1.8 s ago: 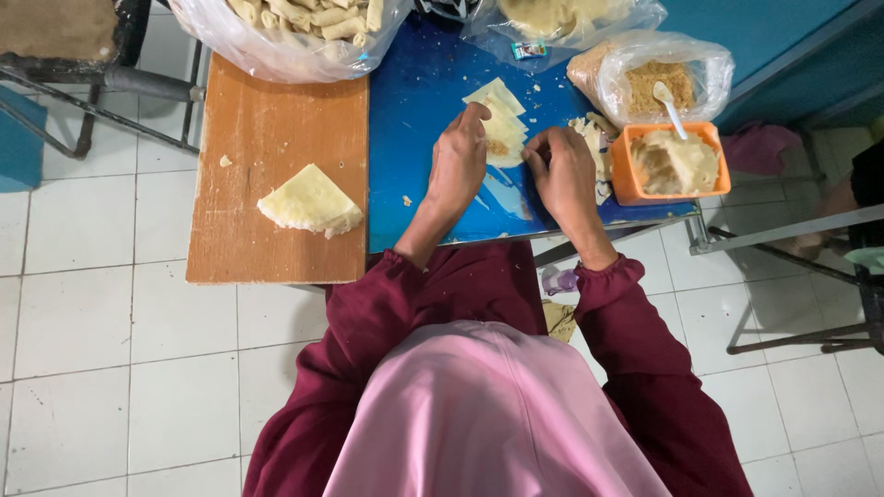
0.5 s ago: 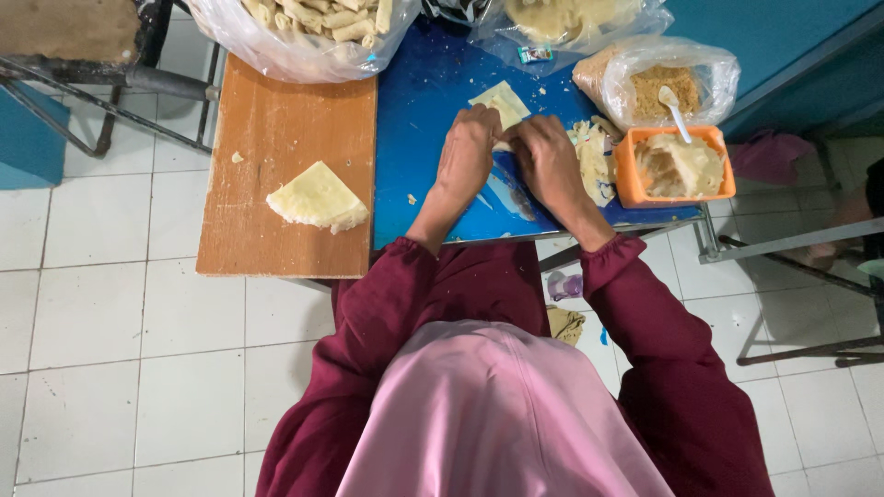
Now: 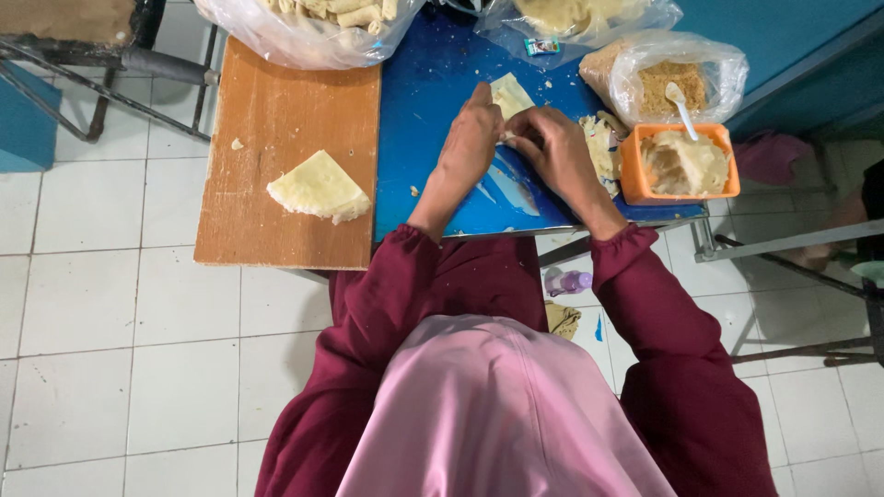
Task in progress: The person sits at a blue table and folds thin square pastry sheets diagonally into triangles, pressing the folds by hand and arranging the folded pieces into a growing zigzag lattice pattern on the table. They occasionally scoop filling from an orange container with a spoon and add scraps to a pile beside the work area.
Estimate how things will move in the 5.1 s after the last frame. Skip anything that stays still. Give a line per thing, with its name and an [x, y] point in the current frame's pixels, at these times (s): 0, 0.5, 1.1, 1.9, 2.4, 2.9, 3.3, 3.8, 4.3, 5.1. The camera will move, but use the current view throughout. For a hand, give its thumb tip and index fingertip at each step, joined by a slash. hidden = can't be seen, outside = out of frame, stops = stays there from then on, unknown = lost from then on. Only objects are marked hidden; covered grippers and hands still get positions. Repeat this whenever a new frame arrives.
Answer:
white plastic spoon: [681, 109] [681, 109] [681, 109] [681, 109] [681, 109] [563, 111] [558, 106] [551, 115] [555, 112] [349, 190]
thin pastry sheet: [504, 135] [510, 128] [482, 95] [416, 99] hidden hidden hidden hidden hidden hidden
thin pastry sheet: hidden hidden hidden [425, 131] [425, 131] [425, 131] [429, 127] [428, 137] [390, 186] [352, 195]
thin pastry sheet: hidden hidden hidden hidden hidden hidden hidden hidden [385, 160] [343, 174]
thin pastry sheet: [510, 92] [510, 92] [510, 92] [510, 92] [510, 92] [510, 92] [510, 92] [418, 110] [381, 142] [346, 150]
left hand: [494, 124]/[496, 127] [504, 118]/[505, 118] [463, 135]/[472, 113] [396, 158]/[401, 142] [365, 154]/[372, 126] [384, 99]/[382, 81] [396, 97]/[395, 75] [408, 99]/[411, 61] [378, 139]/[370, 132] [331, 202]/[318, 171]
right hand: [510, 141]/[512, 129] [519, 128]/[521, 118] [505, 109]/[491, 80] [421, 95]/[400, 76] [479, 52]/[475, 59] [575, 110]/[576, 112] [570, 107]/[577, 91] [569, 106]/[561, 94] [571, 106]/[563, 94] [398, 196]/[381, 187]

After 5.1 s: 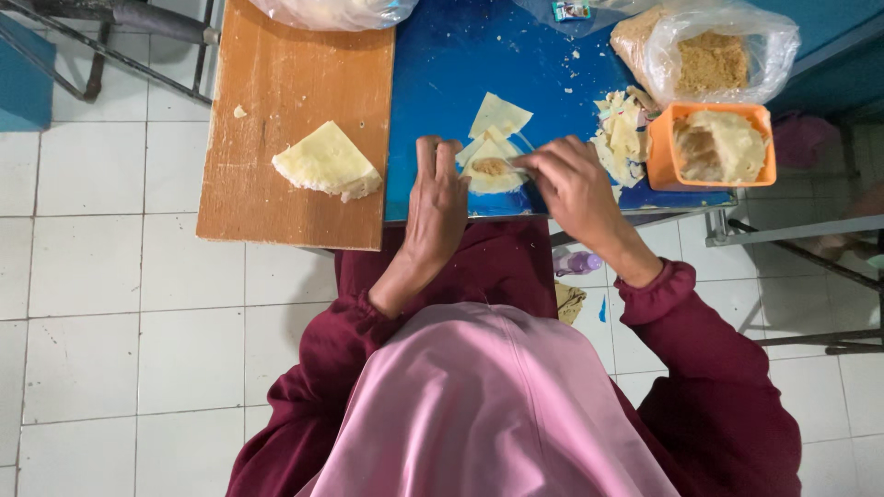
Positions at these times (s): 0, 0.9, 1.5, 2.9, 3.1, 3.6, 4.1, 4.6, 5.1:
white plastic spoon: [511, 167] [708, 62] [709, 90] stops
thin pastry sheet: [490, 171] [502, 170] [500, 170] [488, 176] [484, 181] [490, 163] [485, 144] [493, 108] hidden
left hand: [462, 179]/[458, 143] [478, 174]/[481, 149] [496, 200]/[500, 163] [481, 172]/[479, 169] [484, 186]/[480, 178] [478, 165]/[478, 164] [466, 197]/[482, 165] [469, 196]/[486, 162] [479, 175]/[481, 155]
right hand: [536, 173]/[519, 163] [727, 71]/[715, 55] [523, 185]/[531, 179] [497, 182]/[494, 171] [495, 184]/[497, 174] [496, 172]/[497, 161] [521, 161]/[494, 122] [497, 99]/[488, 62] [748, 43]/[743, 45]

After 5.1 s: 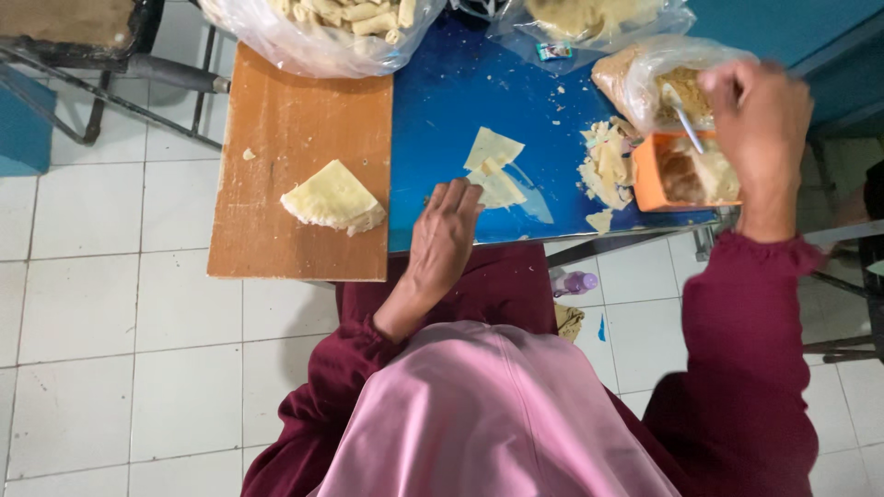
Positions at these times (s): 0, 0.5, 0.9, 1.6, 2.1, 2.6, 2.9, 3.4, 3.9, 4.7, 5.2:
white plastic spoon: [684, 119] [680, 108] [683, 100] [696, 109] [522, 187] [504, 201] [569, 169] [711, 116] stops
thin pastry sheet: [496, 188] [496, 188] [496, 188] [487, 197] [482, 200] [484, 198] [488, 199] [489, 195] [482, 196] [477, 202] [480, 210]
left hand: [478, 208]/[478, 190] [471, 191]/[460, 180] [457, 183]/[460, 170] [449, 190]/[447, 175] [443, 196]/[444, 168] [456, 199]/[455, 160] [473, 218]/[467, 172] [471, 211]/[471, 186] [466, 213]/[471, 196] [475, 215]/[474, 206] [473, 210]/[472, 205]
right hand: [710, 80]/[707, 82] [690, 124]/[700, 123] [696, 116]/[700, 115] [713, 127]/[709, 113] [547, 194]/[542, 186] [534, 206]/[526, 202] [597, 183]/[599, 183] [653, 154]/[646, 148] [491, 224]/[498, 195] [485, 213]/[487, 204] [487, 211]/[488, 207]

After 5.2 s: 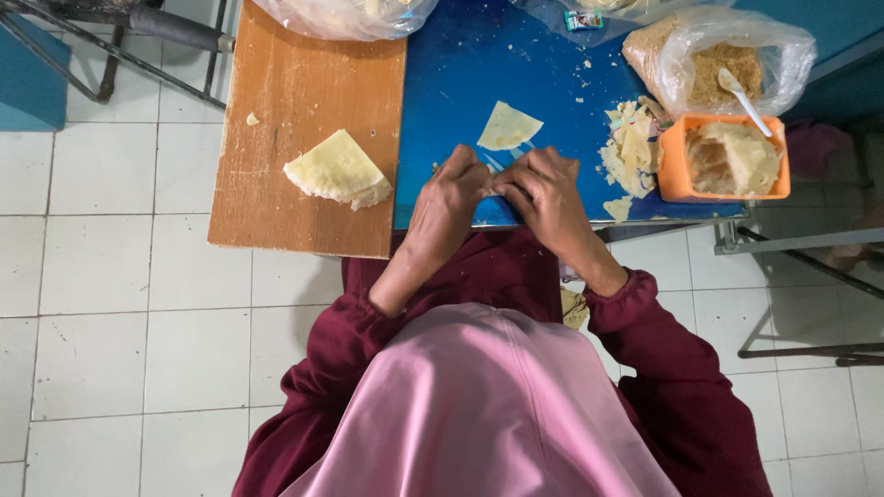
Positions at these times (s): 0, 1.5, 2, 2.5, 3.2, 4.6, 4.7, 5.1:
white plastic spoon: [742, 98] [742, 98] [738, 93] [735, 90] [727, 75] [543, 191] [578, 173] [731, 74]
thin pastry sheet: [489, 188] [488, 158] hidden hidden hidden hidden hidden hidden
thin pastry sheet: [507, 127] [507, 127] [507, 127] [513, 123] [519, 178] [510, 183] stops
left hand: [482, 187]/[481, 183] [455, 163]/[466, 138] [483, 122]/[477, 112] [480, 121]/[484, 112] [498, 172]/[494, 153] [489, 188]/[489, 161] [487, 200]/[489, 166] [493, 201]/[495, 172]
right hand: [496, 190]/[497, 186] [503, 162]/[502, 149] outside [746, 98]/[749, 96] [738, 71]/[732, 69] [564, 197]/[560, 194] [596, 186]/[601, 178] [749, 67]/[744, 66]

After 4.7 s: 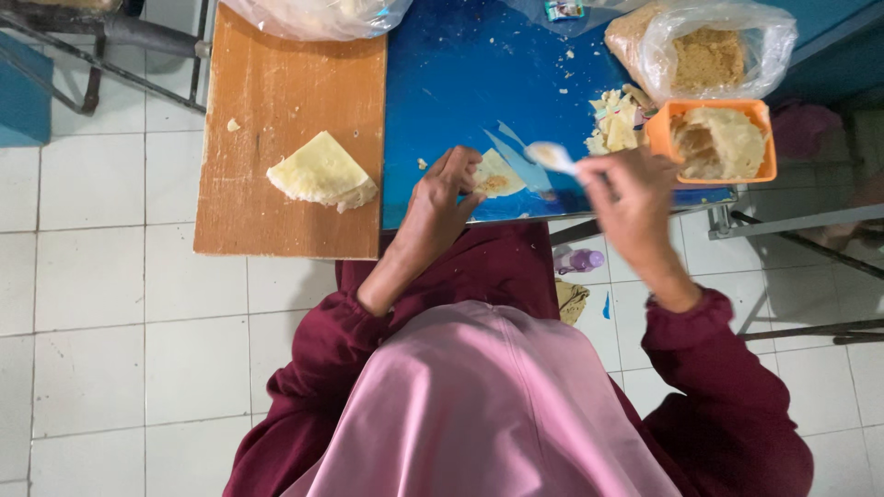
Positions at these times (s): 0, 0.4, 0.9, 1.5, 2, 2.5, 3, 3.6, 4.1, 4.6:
white plastic spoon: [564, 163] [712, 58] [713, 79] stops
thin pastry sheet: [496, 175] [499, 176] [499, 176] [491, 175] [491, 170] [488, 174] [489, 168] [493, 159] [488, 147] hidden
left hand: [475, 193]/[475, 160] [481, 194]/[482, 165] [494, 202]/[504, 164] [491, 206]/[486, 170] [473, 172]/[478, 169] [478, 179]/[476, 176] [479, 167]/[478, 165] [473, 163]/[482, 151] [312, 172]/[275, 145] [320, 177]/[295, 158]
right hand: [582, 175]/[587, 166] [729, 51]/[723, 50] [533, 196]/[529, 181] [506, 191]/[507, 189] [502, 172]/[503, 168] [492, 182]/[497, 175] [495, 170]/[500, 166] [521, 178]/[503, 159] [515, 167]/[499, 141] outside

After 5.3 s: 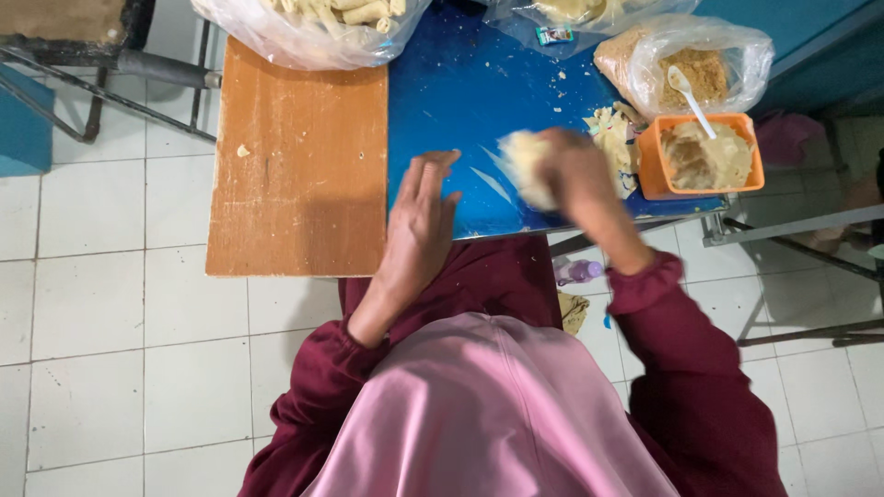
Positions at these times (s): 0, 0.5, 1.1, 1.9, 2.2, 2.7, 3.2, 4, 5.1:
stack of pastry sheets: [532, 168] [480, 155] [451, 54] [514, 145] [478, 126] [472, 156] [475, 162] [473, 141] [477, 153]
thin pastry sheet: hidden hidden hidden hidden hidden [486, 142] [498, 94] [520, 96] [520, 96]
thin pastry sheet: hidden hidden hidden hidden hidden hidden hidden [484, 156] [509, 114]
left hand: [451, 198]/[454, 157] [430, 152]/[476, 130] [443, 176]/[427, 136] [445, 146]/[495, 126] [431, 145]/[477, 118] [481, 156]/[474, 141] [468, 158]/[463, 153] [463, 157]/[468, 146] [468, 159]/[459, 151]
right hand: [539, 168]/[537, 139] [483, 157]/[493, 110] [439, 21]/[466, 3] [517, 131]/[524, 103] [488, 150]/[493, 126] [497, 145]/[493, 148] [519, 99]/[514, 93] [485, 171]/[489, 153] [515, 139]/[516, 126]

